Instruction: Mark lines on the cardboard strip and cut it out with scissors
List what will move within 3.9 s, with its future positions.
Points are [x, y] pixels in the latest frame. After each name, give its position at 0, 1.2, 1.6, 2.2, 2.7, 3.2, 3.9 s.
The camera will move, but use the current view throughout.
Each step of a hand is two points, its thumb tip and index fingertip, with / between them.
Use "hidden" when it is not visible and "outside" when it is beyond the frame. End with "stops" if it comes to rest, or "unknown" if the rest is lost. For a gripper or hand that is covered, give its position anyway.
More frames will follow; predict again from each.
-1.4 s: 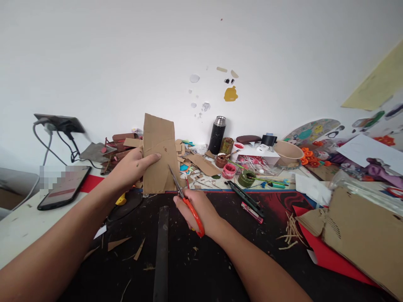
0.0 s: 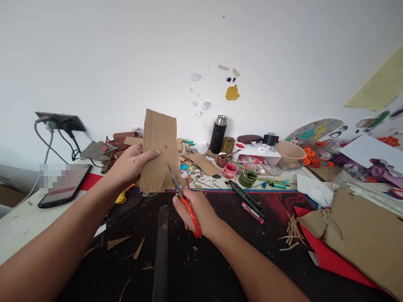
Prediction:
brown cardboard strip: [159, 151] [148, 143] [158, 150] [163, 153] [173, 158] [177, 164] [173, 158]
scissors with red and yellow handles: [184, 201] [172, 217] stops
left hand: [164, 151]/[164, 151] [154, 143]/[149, 138] [160, 149]/[155, 146] [162, 151]/[161, 150] [178, 160]/[179, 161] [184, 166]/[184, 166] [182, 164]/[178, 162]
right hand: [170, 202]/[177, 207] [160, 229]/[173, 210] [175, 222]/[173, 213] [172, 189]/[173, 194] [191, 173]/[187, 185] [188, 174]/[189, 186] [185, 176]/[190, 190]

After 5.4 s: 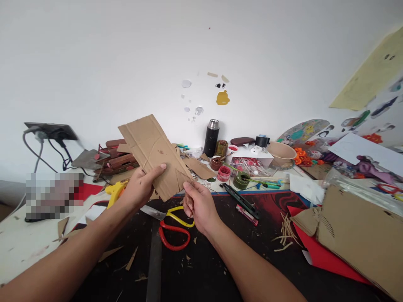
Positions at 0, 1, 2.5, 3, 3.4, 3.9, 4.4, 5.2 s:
brown cardboard strip: [156, 157] [170, 172] hidden [162, 165] [167, 171] [159, 169] [136, 158] [141, 158]
small triangular cardboard cutout: hidden hidden hidden hidden hidden hidden [160, 206] [176, 186]
left hand: [168, 163]/[166, 160] [173, 173]/[175, 174] unknown
right hand: [182, 180]/[189, 196] [176, 184]/[178, 192] unknown

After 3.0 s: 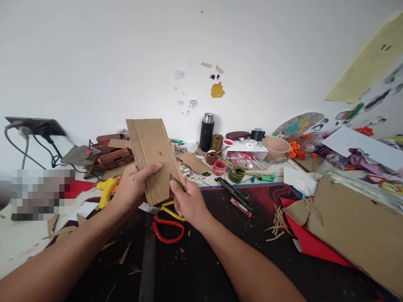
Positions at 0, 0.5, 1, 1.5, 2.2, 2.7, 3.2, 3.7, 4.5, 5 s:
brown cardboard strip: [154, 159] [160, 166] [151, 164] [127, 153] [133, 153] [140, 158] [132, 154] [123, 150] [107, 144] [134, 153]
scissors with red and yellow handles: [161, 216] [161, 216] [161, 216] [161, 216] [161, 216] [161, 216] [161, 216] [159, 218] [165, 184] [166, 199]
small triangular cardboard cutout: hidden hidden hidden [153, 201] [170, 181] [176, 190] stops
left hand: [166, 165]/[161, 161] [165, 167]/[164, 166] [146, 152]/[162, 155] [122, 146]/[134, 140] [126, 145]/[143, 140] [134, 149]/[152, 147] unknown

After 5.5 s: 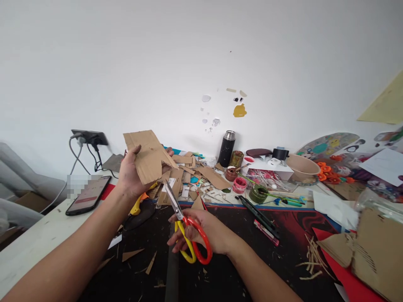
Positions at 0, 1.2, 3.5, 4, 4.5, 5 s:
brown cardboard strip: [147, 155] [167, 169] hidden [157, 164] [155, 164] [165, 172]
scissors with red and yellow handles: [184, 226] [197, 215] [196, 218] [193, 221] [192, 224] [196, 219]
left hand: [142, 146]/[159, 144] [157, 150]/[180, 159] unknown
right hand: [182, 231]/[170, 225] [181, 208]/[180, 214] [174, 215]/[185, 221] [176, 214]/[177, 220] [180, 216]/[175, 222] [184, 206]/[179, 215]

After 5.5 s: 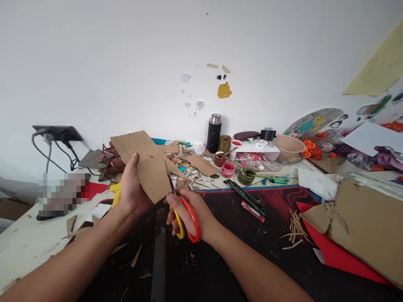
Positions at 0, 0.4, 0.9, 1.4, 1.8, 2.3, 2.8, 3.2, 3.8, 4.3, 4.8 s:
brown cardboard strip: [146, 164] [146, 164] [146, 163] [148, 165] [146, 165] [125, 154] [130, 154] [132, 155] [138, 156] [146, 161] [150, 163]
scissors with red and yellow handles: [181, 208] [181, 207] [181, 207] [182, 206] [181, 206] [177, 211] [178, 208] [175, 214] [176, 211] [179, 211] [180, 208]
left hand: [138, 155]/[159, 149] [139, 156]/[159, 150] [139, 154]/[160, 150] [142, 158]/[161, 154] [140, 157]/[160, 151] [119, 150]/[138, 141] [119, 144]/[143, 137] [123, 142]/[145, 138] [127, 142]/[149, 142] [140, 147]/[158, 150] [146, 150]/[161, 153]
right hand: [164, 192]/[167, 203] [162, 193]/[169, 204] [162, 195]/[170, 205] [161, 194]/[171, 206] [161, 195]/[173, 208] [152, 207]/[168, 214] [157, 202]/[165, 207] [150, 216]/[159, 215] [159, 204]/[162, 212] [161, 199]/[164, 209] [160, 199]/[168, 209]

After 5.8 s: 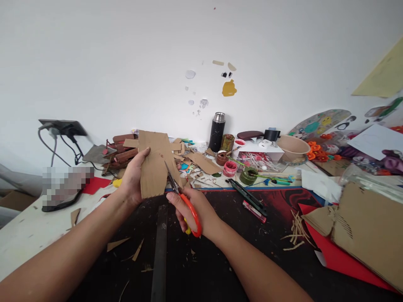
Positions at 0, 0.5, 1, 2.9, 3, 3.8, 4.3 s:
brown cardboard strip: [156, 163] [126, 149] hidden [157, 165] [154, 163] [135, 152] [158, 167]
scissors with red and yellow handles: [183, 202] [173, 216] [175, 209] [183, 203] [183, 204] [188, 196] [192, 193]
left hand: [151, 150]/[166, 153] [123, 140]/[141, 135] unknown
right hand: [160, 194]/[173, 204] [149, 215]/[165, 218] [159, 204]/[162, 210] [161, 194]/[169, 203] [158, 197]/[170, 207] [170, 187]/[178, 192] [180, 180]/[180, 185]

